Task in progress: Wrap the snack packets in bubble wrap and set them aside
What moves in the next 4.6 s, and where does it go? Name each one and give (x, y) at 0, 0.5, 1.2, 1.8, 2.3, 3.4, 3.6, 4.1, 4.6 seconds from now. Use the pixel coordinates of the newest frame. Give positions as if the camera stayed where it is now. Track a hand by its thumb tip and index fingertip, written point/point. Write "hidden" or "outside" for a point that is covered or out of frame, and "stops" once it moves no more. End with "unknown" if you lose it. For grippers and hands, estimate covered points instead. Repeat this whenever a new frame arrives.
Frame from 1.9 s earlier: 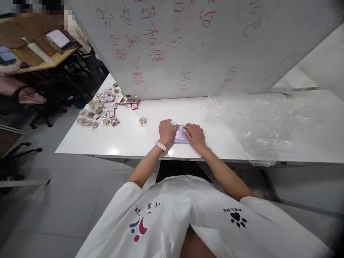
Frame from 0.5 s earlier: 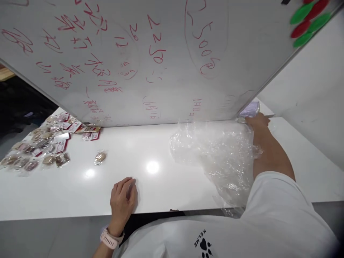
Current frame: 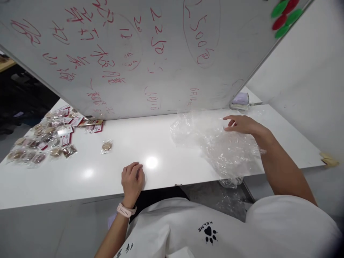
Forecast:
clear bubble wrap sheet: (228, 147) (200, 156) (159, 169) (148, 171) (146, 158) (149, 158) stops
left hand: (140, 169)/(143, 166) (172, 174)/(172, 164) (126, 180)/(127, 178) (118, 176)/(112, 165) (164, 189)/(160, 169) (78, 152)/(76, 147) (81, 152)/(79, 149) (152, 170)/(158, 167) (132, 205)/(138, 190)

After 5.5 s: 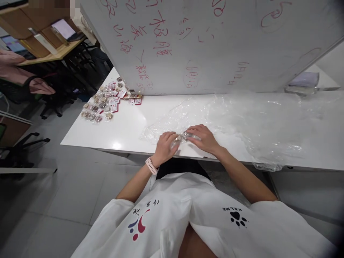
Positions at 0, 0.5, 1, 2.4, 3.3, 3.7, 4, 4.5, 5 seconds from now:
clear bubble wrap sheet: (180, 129) (183, 135) (179, 135) (189, 129) (183, 127) (186, 134) (190, 141) (191, 142) (194, 130)
dark brown snack packet: (185, 135) (186, 138) (180, 137) (192, 131) hidden hidden (194, 143) (193, 144) hidden
left hand: (176, 142)/(176, 133) (173, 137)/(170, 139) (169, 142)/(167, 135) (187, 131)/(189, 124) (183, 134)/(184, 129) (181, 139)/(187, 131) (187, 141)/(187, 137) (192, 136)/(186, 140) (193, 126)/(191, 126)
right hand: (189, 136)/(186, 128) (190, 136)/(189, 134) (186, 140)/(182, 136) (192, 133)/(188, 127) (184, 133)/(181, 129) (188, 142)/(183, 132) (197, 146)/(193, 140) (193, 148)/(194, 140) (203, 121)/(201, 123)

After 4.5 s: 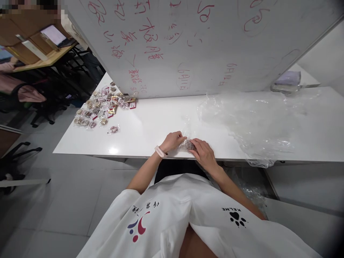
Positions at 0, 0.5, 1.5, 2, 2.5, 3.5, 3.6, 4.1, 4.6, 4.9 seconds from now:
clear bubble wrap sheet: (187, 143) (190, 131) (279, 97) (300, 76) (307, 84) stops
clear bubble wrap sheet: hidden hidden hidden hidden hidden (216, 113) (198, 115) (183, 134) (179, 136) (183, 134)
left hand: (187, 137)/(182, 141) (188, 127)/(186, 128) (178, 141)/(174, 132) (171, 142)/(171, 135) (171, 143)/(171, 137) (171, 142)/(172, 138) (163, 136)/(168, 134) (161, 141)/(154, 134) (124, 126)/(108, 121) (135, 133)/(129, 125)
right hand: (189, 149)/(189, 141) (197, 122)/(196, 124) (277, 101)/(281, 90) (317, 64)/(311, 61) (261, 115)/(257, 104) (221, 120)/(214, 117) (206, 127)/(197, 124) (179, 160)/(175, 155) (174, 143)/(172, 134) unknown

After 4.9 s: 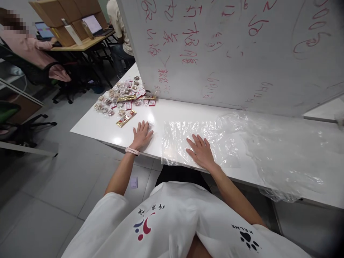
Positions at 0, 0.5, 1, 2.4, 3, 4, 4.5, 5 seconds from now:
clear bubble wrap sheet: (193, 143) (193, 143) (193, 143) (193, 143) (193, 143) (204, 142) (202, 139) (201, 136)
long gold and red snack packet: (126, 118) hidden hidden (204, 151) (202, 145) (203, 146) (203, 147) (197, 143)
long gold and red snack packet: (150, 97) (150, 97) (153, 97) (207, 143) (205, 141) (206, 144) (205, 145) hidden

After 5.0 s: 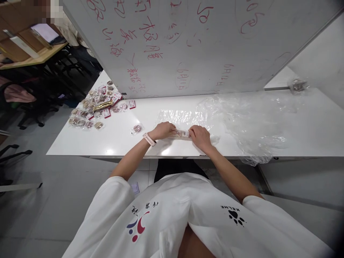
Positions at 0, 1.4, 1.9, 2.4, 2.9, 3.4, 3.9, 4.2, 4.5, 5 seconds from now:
clear bubble wrap sheet: (184, 126) (186, 127) (192, 126) (193, 126) (196, 126) (192, 127) (183, 126) (182, 125) (181, 126) (185, 131)
long gold and red snack packet: (181, 134) (173, 134) (178, 134) (183, 134) (189, 133) (191, 134) hidden hidden hidden (186, 135)
left hand: (178, 131)/(175, 133) (166, 132)/(162, 133) (171, 130)/(172, 131) (178, 137)/(180, 131) (177, 137)/(184, 132) (177, 138)/(185, 133) (179, 138)/(185, 137) (180, 138)/(182, 131) (181, 141)/(184, 133) (180, 135)/(177, 132)
right hand: (192, 129)/(190, 133) (185, 138)/(176, 130) (185, 138)/(176, 131) (183, 136)/(177, 134) (207, 142)/(211, 141) (197, 130)/(200, 131) (187, 134)/(183, 129) (183, 136)/(181, 129) (186, 141)/(181, 132) (192, 137)/(190, 133)

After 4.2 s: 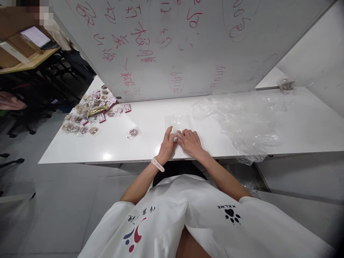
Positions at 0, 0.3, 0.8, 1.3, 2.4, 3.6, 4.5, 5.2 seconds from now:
clear bubble wrap sheet: (178, 128) (177, 129) (181, 133) (182, 132) (180, 130) hidden (269, 76) hidden
long gold and red snack packet: hidden hidden (182, 137) (182, 134) (180, 129) hidden hidden hidden
left hand: (176, 141)/(178, 134) (178, 144)/(180, 136) (176, 138)/(173, 134) (177, 131)/(175, 132) (178, 125)/(171, 130) (182, 145)/(182, 133) (182, 145)/(182, 134) (183, 147)/(181, 138)
right hand: (179, 139)/(177, 132) (182, 143)/(177, 135) (188, 139)/(186, 135) (189, 130)/(186, 131) (182, 129)/(183, 126) unknown

